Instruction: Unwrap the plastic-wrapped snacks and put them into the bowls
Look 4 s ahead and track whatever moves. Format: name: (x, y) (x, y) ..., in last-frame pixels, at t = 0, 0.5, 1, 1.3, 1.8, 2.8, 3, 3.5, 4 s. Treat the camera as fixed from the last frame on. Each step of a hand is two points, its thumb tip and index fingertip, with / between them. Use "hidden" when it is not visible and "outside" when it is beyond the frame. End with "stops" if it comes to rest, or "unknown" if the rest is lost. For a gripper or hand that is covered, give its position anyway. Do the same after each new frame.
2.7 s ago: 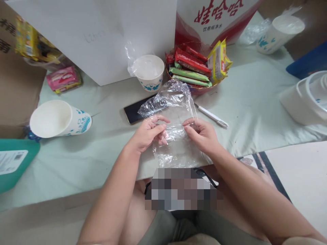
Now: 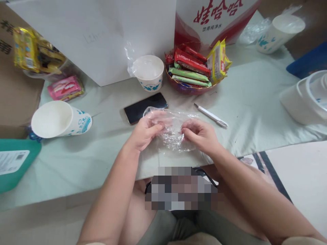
clear plastic wrap: (172, 129) (177, 134) (174, 131) (173, 130) (175, 127) (177, 131) (177, 132) (175, 137) (175, 134)
left hand: (170, 124)/(167, 118) (166, 127)/(163, 127) (153, 110)/(160, 126) (161, 128)/(160, 124) (159, 118)/(159, 118) (175, 134)/(175, 129) (176, 135)/(177, 132) (173, 134)/(173, 131) (175, 133)/(171, 128)
right hand: (180, 130)/(182, 130) (188, 125)/(189, 123) (198, 115)/(188, 130) (186, 125)/(187, 118) (185, 128)/(187, 122) (180, 132)/(182, 128) (179, 134)/(179, 130) (176, 137)/(179, 136) (176, 132)/(179, 130)

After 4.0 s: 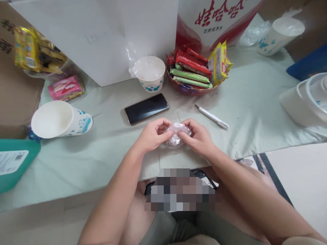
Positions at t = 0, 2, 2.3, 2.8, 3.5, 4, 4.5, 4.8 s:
clear plastic wrap: (67, 89) (67, 89) (67, 89) (74, 97) (172, 127) (173, 121) (174, 121) (155, 106)
pink wafer packet: (66, 87) (66, 87) (66, 87) (74, 96) hidden hidden hidden hidden
yellow wafer packet: hidden hidden hidden hidden (171, 128) (173, 122) (174, 122) (155, 107)
white utility knife: (213, 117) (213, 117) (213, 117) (213, 117) (213, 117) (209, 116) (187, 127) (184, 136)
left hand: (176, 134)/(172, 129) (97, 131)/(91, 143) (89, 132)/(85, 145) (83, 134)/(76, 148) (163, 135)/(161, 123) (177, 129)/(157, 108) (177, 125)/(162, 111) (158, 114)/(141, 105)
right hand: (177, 133)/(180, 131) (89, 69)/(93, 69) (61, 100)/(56, 96) (78, 109)/(75, 96) (176, 137)/(169, 123) (207, 123)/(210, 112) (189, 130)/(187, 139) (187, 139)/(192, 149)

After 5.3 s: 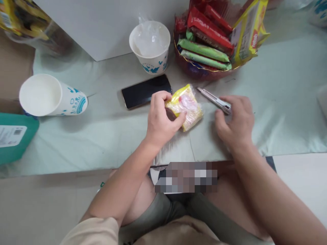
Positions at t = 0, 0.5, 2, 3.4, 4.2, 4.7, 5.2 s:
clear plastic wrap: (185, 107) (184, 115) (198, 121) (175, 135) (171, 137) (173, 140) (189, 129)
pink wafer packet: hidden hidden hidden hidden (200, 137) (211, 121) (265, 86)
yellow wafer packet: (184, 107) (187, 121) (189, 112) (188, 112) (188, 121) (209, 102) (279, 51)
left hand: (181, 113)/(172, 101) (166, 99)/(166, 106) (165, 111)/(164, 115) (170, 123)/(168, 108) (168, 111)/(158, 118) (163, 109)/(158, 116) (155, 110)/(146, 116)
right hand: (217, 111)/(215, 99) (211, 122)/(201, 120) (225, 113)/(222, 116) (194, 126)/(185, 123) (186, 131)/(186, 114) (204, 121)/(201, 125) (296, 82)/(247, 91)

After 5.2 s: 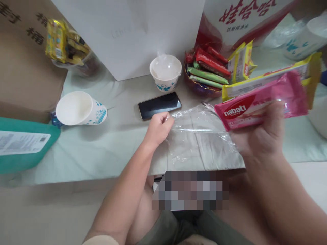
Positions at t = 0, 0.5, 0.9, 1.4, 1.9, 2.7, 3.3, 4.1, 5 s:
clear plastic wrap: (199, 137) (190, 138) (188, 139) (186, 139) (186, 139) (184, 138) (178, 128) (185, 128) (179, 130)
pink wafer packet: (261, 102) (249, 36) (222, 53) (259, 14) (254, 31) (248, 49) stops
yellow wafer packet: (266, 80) outside (213, 51) (218, 48) stops
left hand: (171, 120)/(163, 125) (170, 120)/(161, 124) (171, 122)/(162, 126) (172, 121)/(163, 125) (173, 122)/(163, 126) (169, 120)/(158, 124) (155, 105)/(143, 115) (156, 105)/(144, 113) (163, 112)/(147, 91)
right hand: (280, 101)/(248, 105) (231, 48)/(255, 8) (215, 66)/(216, 37) (257, 7)/(245, 7) unknown

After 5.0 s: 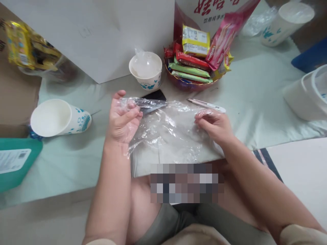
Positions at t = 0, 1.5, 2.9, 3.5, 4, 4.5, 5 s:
clear plastic wrap: (165, 129) (181, 130) (191, 127) (192, 122) (184, 122) (186, 126) (187, 142)
left hand: (144, 113)/(126, 93) (152, 113)/(154, 107) (166, 114)/(158, 112) (164, 113)/(159, 111) (148, 110)/(144, 114) (152, 117)/(148, 112) (164, 131)/(164, 116)
right hand: (195, 119)/(198, 117) (215, 109)/(220, 115) (223, 106)/(224, 99) (218, 105)/(218, 108) (225, 105)/(229, 111) (220, 105)/(219, 111) (196, 125)/(188, 116)

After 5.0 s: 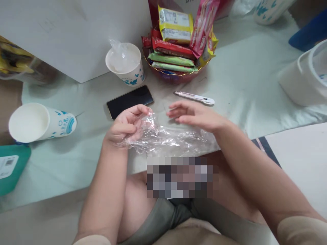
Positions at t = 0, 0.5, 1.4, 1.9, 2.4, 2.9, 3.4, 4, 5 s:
clear plastic wrap: (169, 140) (169, 120) (163, 110) (167, 121) (162, 131) (161, 133) (160, 136) (156, 128) (164, 107)
left hand: (142, 130)/(142, 114) (118, 94)/(130, 92) (157, 116)/(161, 107) (152, 108)/(159, 120) (157, 122)/(159, 120) (160, 117)/(158, 120) (160, 118)/(158, 121) (154, 126)/(149, 103) (145, 108)/(138, 102)
right hand: (176, 122)/(170, 112) (174, 119)/(183, 119) (170, 117)/(167, 114) (174, 116)/(174, 116) (167, 120)/(170, 107) (167, 121)/(169, 111) (168, 121)/(168, 114) (166, 125)/(170, 123) (171, 113)/(173, 115)

